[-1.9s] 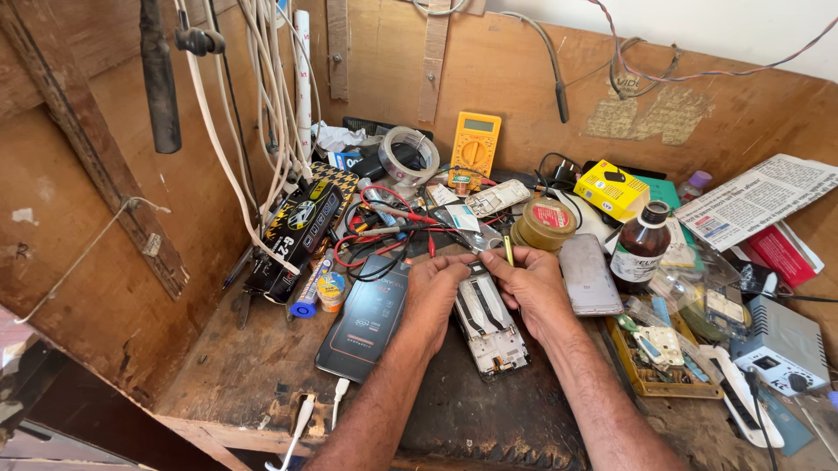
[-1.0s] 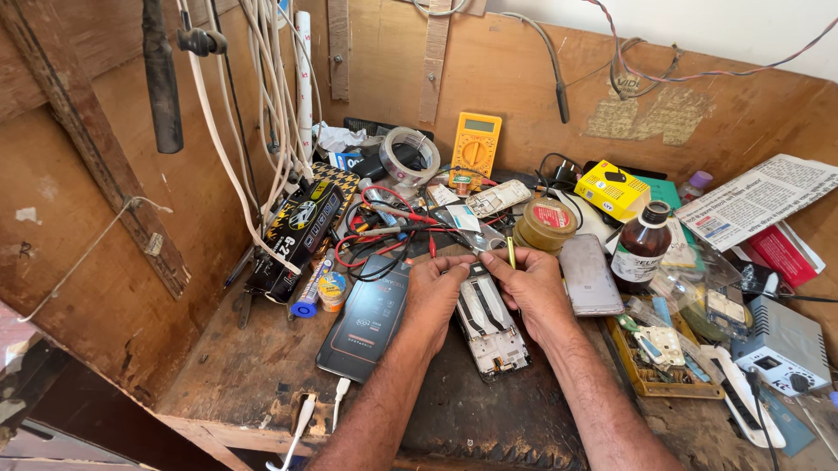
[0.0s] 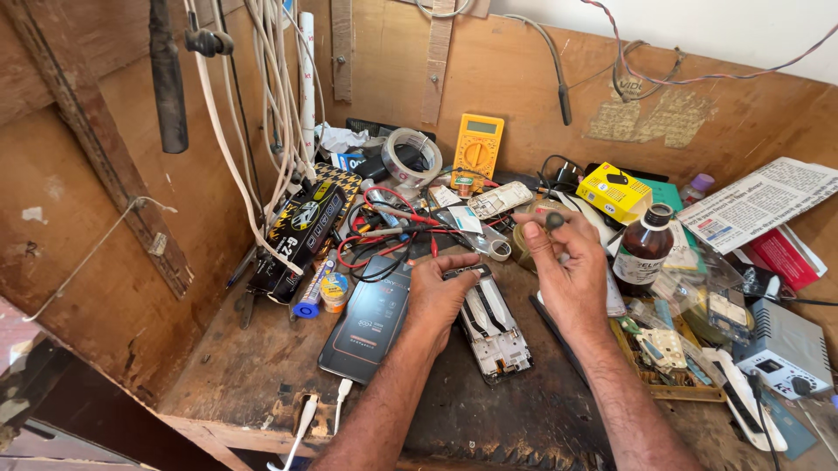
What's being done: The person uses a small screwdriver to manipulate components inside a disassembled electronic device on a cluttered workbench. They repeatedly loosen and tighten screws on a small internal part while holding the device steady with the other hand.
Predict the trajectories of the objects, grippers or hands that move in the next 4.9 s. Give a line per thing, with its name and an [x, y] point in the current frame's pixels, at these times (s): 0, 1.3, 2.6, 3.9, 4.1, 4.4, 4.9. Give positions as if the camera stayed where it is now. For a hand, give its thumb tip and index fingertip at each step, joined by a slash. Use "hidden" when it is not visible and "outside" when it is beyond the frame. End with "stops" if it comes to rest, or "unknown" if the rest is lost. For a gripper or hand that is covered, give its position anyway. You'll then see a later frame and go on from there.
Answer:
small yellow-green screwdriver: [542, 232] [524, 250] [524, 251] [520, 252] [517, 249] [509, 245] [508, 235]
right hand: [529, 231]/[525, 220] [532, 244]/[546, 218] [529, 245]/[545, 220] [526, 244]/[542, 219] [518, 239]/[533, 217] [499, 234]/[516, 225] [492, 235]/[506, 211]

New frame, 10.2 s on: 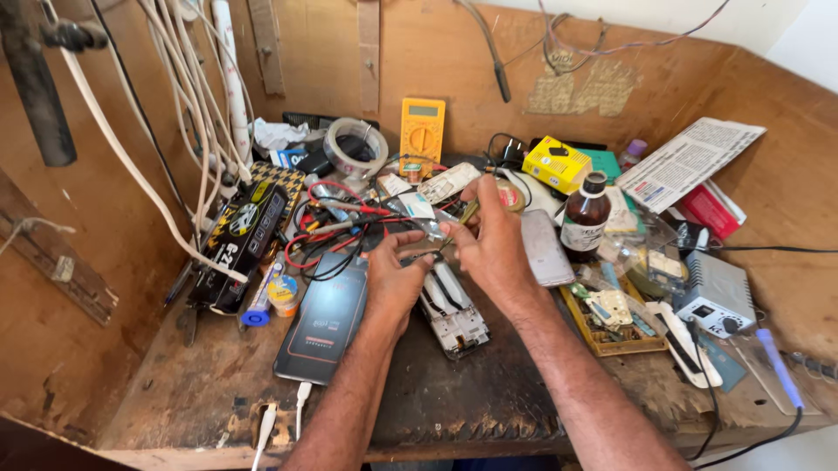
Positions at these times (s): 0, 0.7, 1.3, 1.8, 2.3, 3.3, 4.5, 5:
disassembled smartphone: [450, 306] [448, 296] [439, 257] [391, 247] [378, 246] [442, 286] [449, 315] [449, 314]
small yellow-green screwdriver: [462, 221] [504, 227] [487, 252] [498, 250] [463, 248] [496, 218] [460, 251] [462, 252]
left hand: [431, 259]/[420, 237] [409, 241]/[412, 226] [377, 214]/[434, 212] [341, 214]/[377, 184] [328, 220]/[360, 189] [415, 239]/[438, 240] [437, 269]/[455, 256] [437, 269]/[453, 258]
right hand: [445, 225]/[464, 203] [491, 227]/[492, 224] [467, 244]/[469, 268] [473, 248]/[479, 260] [446, 257]/[457, 244] [472, 220]/[472, 221] [444, 258]/[450, 251] [443, 259]/[444, 249]

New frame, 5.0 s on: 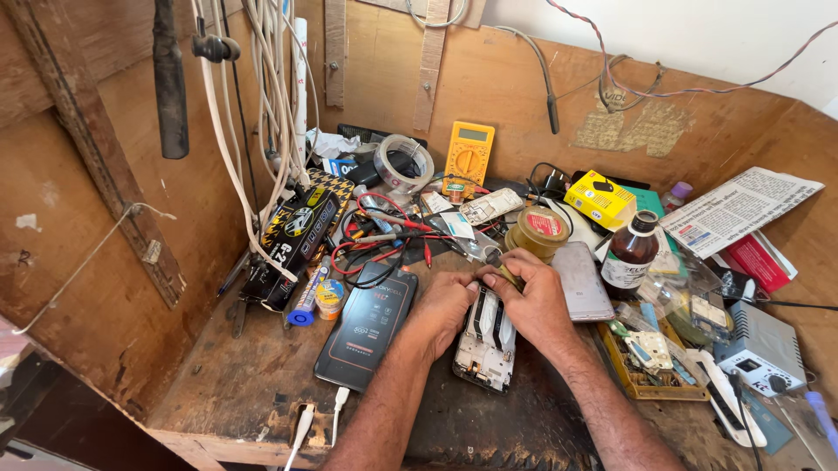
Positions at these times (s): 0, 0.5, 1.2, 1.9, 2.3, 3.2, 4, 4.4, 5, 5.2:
disassembled smartphone: [487, 335] [487, 336] [488, 336] [487, 327] [484, 318] stops
small yellow-green screwdriver: [508, 275] [515, 276] [509, 270] [541, 236] [553, 230] [517, 253] [514, 254] [511, 252] [495, 238] [487, 237]
right hand: [488, 280]/[489, 270] [490, 278]/[497, 276] [490, 272]/[500, 270] [531, 241]/[522, 233] [541, 229]/[538, 220] [523, 248]/[536, 222] [520, 249]/[530, 223] [516, 247]/[525, 224] [481, 235]/[501, 227] [475, 245]/[483, 224]

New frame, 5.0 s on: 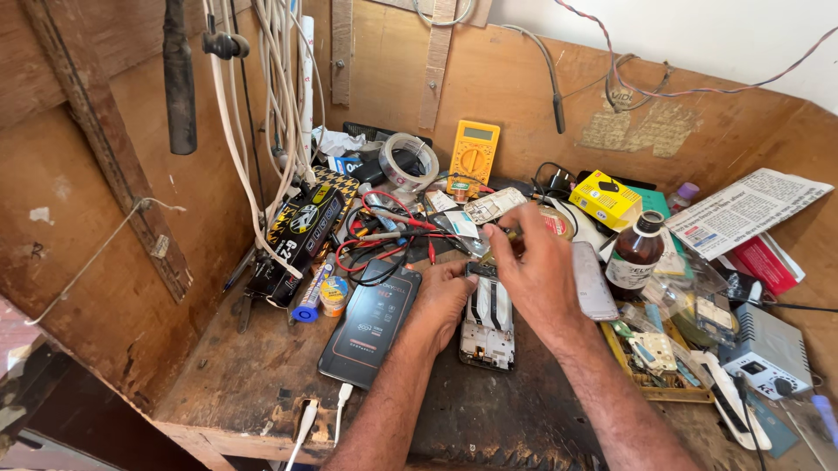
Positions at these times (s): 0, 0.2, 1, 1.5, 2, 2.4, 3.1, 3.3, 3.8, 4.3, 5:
right hand: [488, 234]/[508, 226] [481, 244]/[490, 223] [480, 244]/[492, 218] [477, 242]/[489, 218] [477, 247]/[489, 219] [474, 246]/[498, 219] [476, 247]/[491, 219] [477, 244]/[497, 221] [477, 249]/[493, 220] [480, 245]/[498, 216] [475, 246]/[502, 223]

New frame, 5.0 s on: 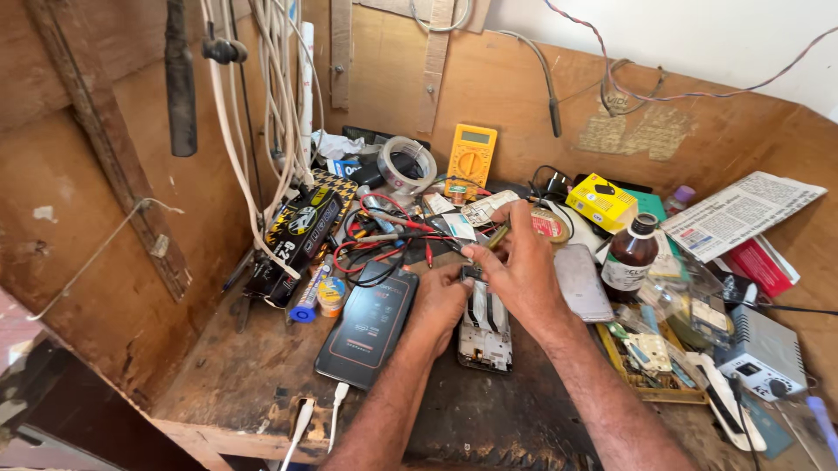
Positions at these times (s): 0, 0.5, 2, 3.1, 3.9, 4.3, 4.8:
disassembled smartphone: [484, 322] [485, 322] [493, 317] [493, 326] [483, 309] [486, 280] [455, 252]
small yellow-green screwdriver: [495, 238] [493, 238] [506, 241] [507, 248] [579, 234] [605, 238] [534, 284]
left hand: [473, 281]/[484, 279] [475, 280]/[486, 279] [482, 278]/[490, 279] [484, 287]/[492, 280] [463, 274]/[475, 258] [454, 251]/[462, 228] [418, 235]/[421, 213]
right hand: [471, 249]/[497, 226] [467, 244]/[492, 219] [483, 241]/[514, 217] [484, 255]/[512, 230] [559, 228]/[581, 214] [580, 233]/[580, 230] [535, 253]/[522, 276]

